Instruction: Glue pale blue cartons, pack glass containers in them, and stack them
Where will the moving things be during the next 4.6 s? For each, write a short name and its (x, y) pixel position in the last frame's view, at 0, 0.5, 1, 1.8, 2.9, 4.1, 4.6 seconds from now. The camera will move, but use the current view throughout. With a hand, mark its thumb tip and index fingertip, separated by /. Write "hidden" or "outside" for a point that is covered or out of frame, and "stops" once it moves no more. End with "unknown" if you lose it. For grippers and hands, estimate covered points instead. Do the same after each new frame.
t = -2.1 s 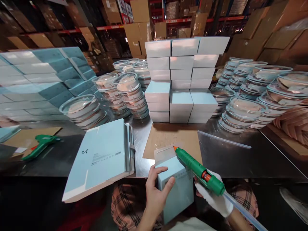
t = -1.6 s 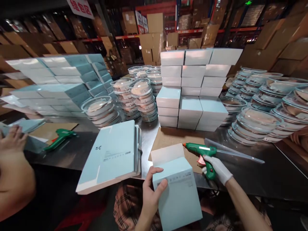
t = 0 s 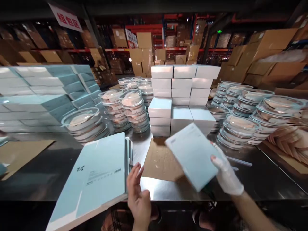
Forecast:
green hot glue gun: (196, 161) (196, 161) (196, 161) (196, 161) (196, 161) hidden (204, 185)
pale blue carton: (193, 156) (183, 106) stops
pale blue carton: (94, 176) (94, 176) (101, 166) (176, 228) (179, 200) (183, 209) (180, 208)
left hand: (148, 182)/(143, 169) (108, 200)/(84, 194) (83, 168)/(69, 175) outside/(154, 205) (167, 214)/(165, 198) (177, 192)/(172, 185) (173, 196)/(167, 189)
right hand: (208, 149)/(206, 138) (190, 102)/(192, 110) unknown

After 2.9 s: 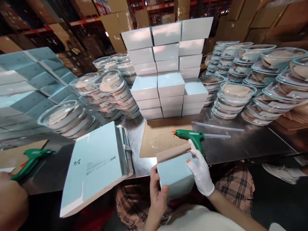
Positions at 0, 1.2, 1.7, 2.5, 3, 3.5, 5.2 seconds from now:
green hot glue gun: (191, 137) hidden (197, 157) (190, 134) stops
pale blue carton: (175, 172) (179, 179) (176, 178) (181, 186) (179, 192) (173, 155) (168, 152)
left hand: (163, 185)/(162, 172) (171, 167)/(166, 162) (167, 171)/(162, 166) (167, 175)/(160, 167) (163, 172)/(163, 171) (144, 166)/(142, 164) (166, 160)/(150, 146)

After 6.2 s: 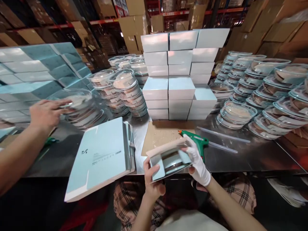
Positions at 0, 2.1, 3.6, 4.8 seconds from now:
green hot glue gun: (196, 139) (204, 155) (194, 141) (194, 141)
pale blue carton: (168, 160) (172, 179) (175, 179) (207, 88)
left hand: (162, 187)/(154, 169) (165, 170)/(159, 165) (158, 161)/(154, 162) unknown
right hand: (190, 172)/(179, 150) (199, 165)/(201, 168) (200, 185)/(192, 148) (198, 151)/(198, 141)

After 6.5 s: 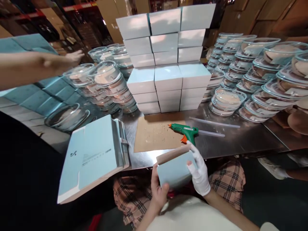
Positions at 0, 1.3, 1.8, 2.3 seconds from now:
green hot glue gun: (185, 132) (186, 163) (198, 148) (187, 132)
left hand: (165, 187)/(160, 168) (170, 163)/(165, 157) (163, 165)/(159, 159) (163, 165)/(157, 159)
right hand: (188, 161)/(187, 153) (184, 170)/(189, 172) (194, 159)/(196, 159) (191, 135)/(192, 138)

